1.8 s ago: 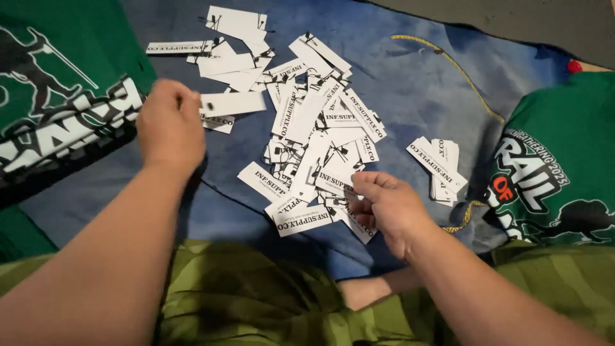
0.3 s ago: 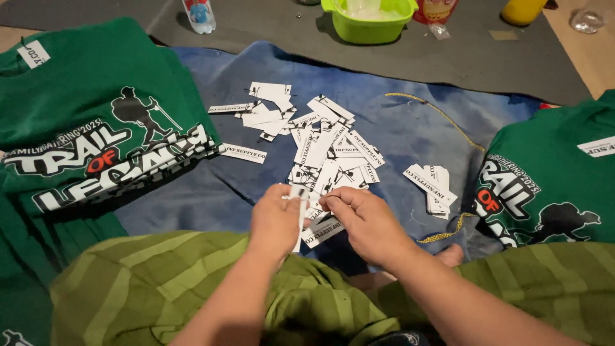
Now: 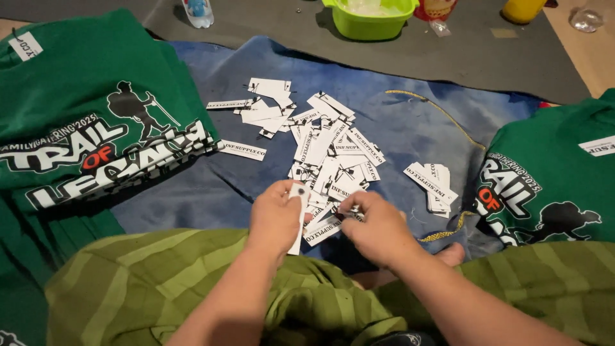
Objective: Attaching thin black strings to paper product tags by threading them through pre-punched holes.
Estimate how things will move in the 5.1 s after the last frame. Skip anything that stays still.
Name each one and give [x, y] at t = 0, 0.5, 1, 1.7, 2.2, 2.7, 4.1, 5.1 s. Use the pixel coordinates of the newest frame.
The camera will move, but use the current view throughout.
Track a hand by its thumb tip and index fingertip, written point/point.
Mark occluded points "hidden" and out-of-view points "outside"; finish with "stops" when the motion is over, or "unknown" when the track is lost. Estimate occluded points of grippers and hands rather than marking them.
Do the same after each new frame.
white paper tag: [298, 217] [324, 213] [315, 239] [320, 228] [337, 232] [328, 236] [330, 231] [333, 229]
left hand: [296, 198]/[304, 187] [324, 218]/[339, 211] [324, 210]/[332, 204] [325, 197]/[323, 192] [341, 203]/[337, 198] [336, 203]/[331, 195] [342, 205]/[340, 200] [336, 193]/[337, 194]
right hand: [345, 225]/[344, 213] [324, 213]/[326, 215] [329, 210]/[331, 216] [341, 203]/[340, 207] [338, 204]/[339, 204] [336, 204]/[334, 208] [347, 205]/[350, 211] [341, 197]/[343, 203]

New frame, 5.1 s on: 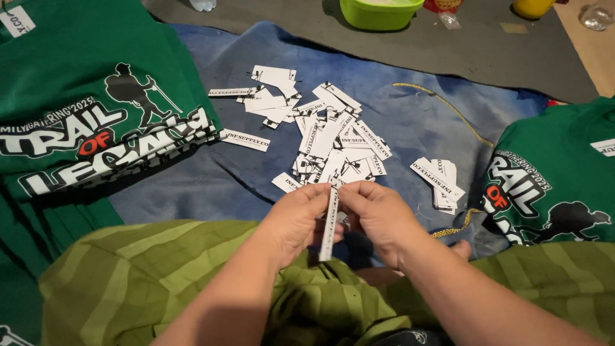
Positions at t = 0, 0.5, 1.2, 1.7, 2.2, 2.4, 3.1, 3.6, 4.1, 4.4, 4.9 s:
white paper tag: [330, 224] [316, 226] [335, 229] [323, 227] [323, 222] [319, 221] [306, 245] [301, 241] [305, 232] [312, 220] [325, 209]
left hand: [333, 187]/[334, 188] [338, 190]/[335, 194] [346, 191]/[341, 186] [335, 198]/[340, 209] [346, 228]/[342, 227] [355, 228]/[337, 227] [346, 208]/[339, 209] [335, 195]/[337, 204] [329, 193]/[330, 204] [325, 197]/[324, 200] [330, 213]/[329, 209]
right hand: [338, 192]/[341, 197] [339, 195]/[341, 205] [344, 195]/[344, 201] [338, 207]/[337, 210] [342, 209]/[351, 210] [339, 209]/[349, 214] [343, 192]/[350, 203] [344, 196]/[346, 202] [336, 204]/[341, 192] [343, 201]/[346, 201] [345, 197]/[351, 207]

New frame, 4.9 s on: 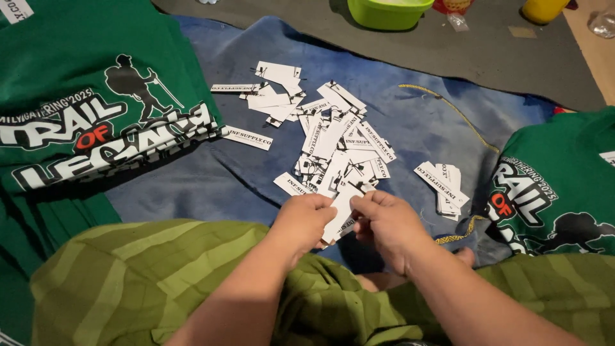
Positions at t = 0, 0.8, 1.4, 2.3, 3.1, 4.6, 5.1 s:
white paper tag: [341, 213] [298, 149] [298, 137] [298, 137] hidden hidden hidden
loose pile of strung tags: [336, 144] [336, 144] [336, 144] [339, 151] [295, 128] [278, 130] [278, 130]
small stack of white tags: [444, 187] [444, 187] [444, 187] [444, 187] [444, 187] [427, 179] [427, 182]
left hand: [334, 213]/[332, 209] [314, 185]/[291, 176] [324, 218]/[307, 187] [299, 177]/[275, 168] [329, 243]/[319, 209] [337, 240]/[330, 214] [333, 250]/[326, 221]
right hand: [351, 198]/[356, 208] [356, 198]/[358, 196] [359, 210]/[361, 208] [374, 201]/[385, 189] [310, 187]/[322, 169] [383, 198]/[406, 175] [417, 210]/[443, 191]

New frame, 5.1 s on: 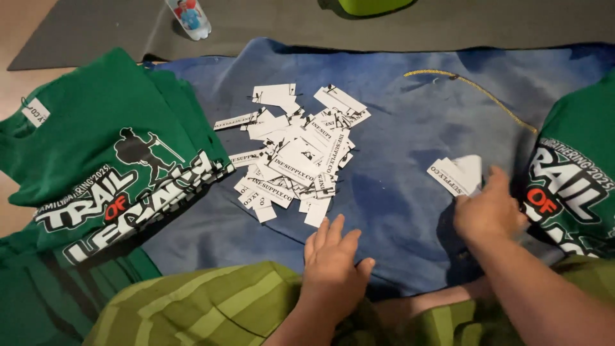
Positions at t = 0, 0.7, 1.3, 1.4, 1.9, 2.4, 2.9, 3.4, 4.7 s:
small stack of white tags: [459, 178] [427, 186] [427, 196] [436, 182] [470, 178] [468, 169] [468, 178] [468, 178] [463, 176]
white paper tag: hidden hidden hidden hidden hidden hidden [479, 161] [407, 187] [341, 240]
left hand: [367, 264]/[357, 235] [365, 254]/[353, 234] [425, 226]/[397, 174] [425, 233]/[390, 180] [367, 257]/[346, 213] [364, 257]/[347, 220] [366, 252]/[352, 225] [360, 233]/[351, 221] [347, 236]/[352, 231]
right hand: [465, 200]/[496, 171] [439, 208]/[440, 194] [419, 215]/[410, 201] [444, 204]/[439, 187] [476, 193]/[489, 192] [482, 186]/[491, 176] [491, 177]/[498, 181] [432, 196]/[427, 197] [476, 194]/[487, 180]

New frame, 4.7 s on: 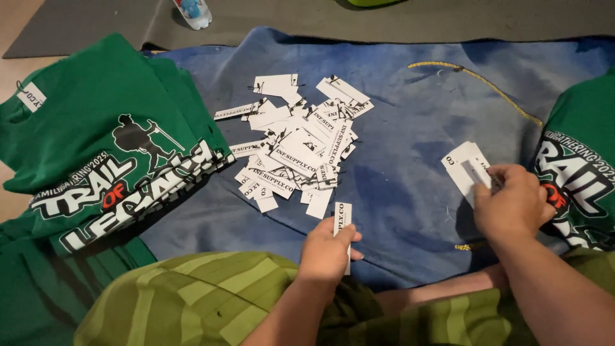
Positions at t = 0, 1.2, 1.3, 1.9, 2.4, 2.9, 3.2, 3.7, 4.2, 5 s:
small stack of white tags: [469, 171] [475, 150] [472, 149] [483, 157] [493, 165] [493, 173] stops
white paper tag: [342, 234] [348, 234] [350, 236] [351, 234] [351, 238] [352, 234] [358, 240] [366, 243] [355, 229] [369, 218]
left hand: [348, 230]/[353, 225] [350, 232]/[357, 224] [351, 233]/[357, 224] [349, 230]/[359, 221] [347, 234]/[358, 224] [349, 234]/[361, 221] [359, 235]/[373, 228] [363, 232]/[370, 236] [364, 237]/[370, 236] [356, 234]/[364, 225]
right hand: [482, 189]/[493, 176] [485, 174]/[494, 156] [485, 178]/[491, 164] [492, 185]/[500, 153] [504, 191]/[511, 164] [438, 186]/[438, 175] [367, 222]/[363, 219] [376, 221]/[369, 216] [366, 222]/[360, 220] [395, 201]/[384, 195]

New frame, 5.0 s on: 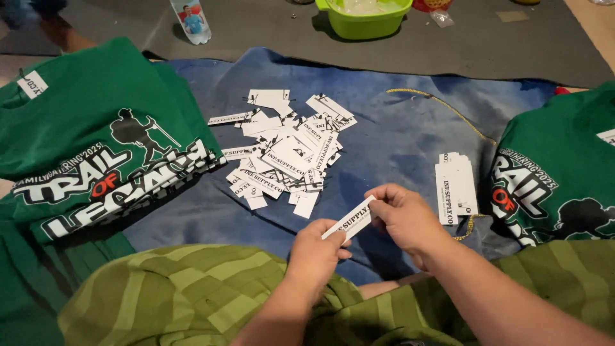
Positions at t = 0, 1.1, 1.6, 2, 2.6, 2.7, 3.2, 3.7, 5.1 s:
white paper tag: [351, 222] [354, 246] [357, 244] [362, 236] [386, 230] [376, 214] [331, 230] [328, 233] [329, 227]
bundle of black strings: hidden [234, 220] [218, 216] [264, 210] [378, 192] [375, 199] stops
left hand: [339, 237]/[346, 229] [311, 226]/[300, 209] [269, 235]/[229, 194] [269, 222]/[272, 214] [387, 212]/[369, 197] [385, 225]/[376, 213] [343, 238]/[348, 231] [350, 235]/[351, 227] [343, 238]/[345, 226]
right hand: [374, 207]/[365, 201] [375, 224]/[366, 220] [379, 221]/[370, 217] [385, 216]/[379, 211] [406, 208]/[396, 197] [389, 211]/[381, 199] [400, 223]/[398, 217] [361, 233]/[360, 231] [401, 209]/[393, 204]

